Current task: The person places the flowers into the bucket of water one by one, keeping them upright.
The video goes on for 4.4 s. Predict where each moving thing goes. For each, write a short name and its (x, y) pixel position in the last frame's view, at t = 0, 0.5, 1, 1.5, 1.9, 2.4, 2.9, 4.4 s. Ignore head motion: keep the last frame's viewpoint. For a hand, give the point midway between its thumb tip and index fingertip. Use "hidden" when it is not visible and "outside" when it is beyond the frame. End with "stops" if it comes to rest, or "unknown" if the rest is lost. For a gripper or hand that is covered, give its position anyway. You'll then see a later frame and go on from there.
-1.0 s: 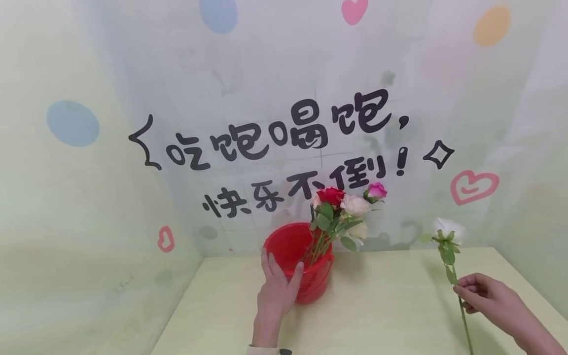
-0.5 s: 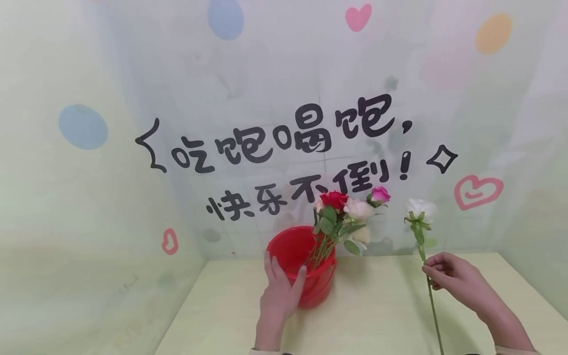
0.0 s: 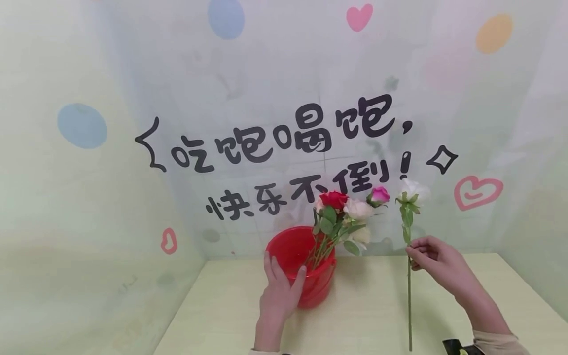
white rose with long green stem: (409, 245) (389, 216) (371, 205) (351, 205) (346, 200) (343, 189) (326, 211) (327, 231)
right hand: (398, 249) (380, 218) (363, 202) (342, 208) (338, 198) (332, 192) (317, 211) (322, 233)

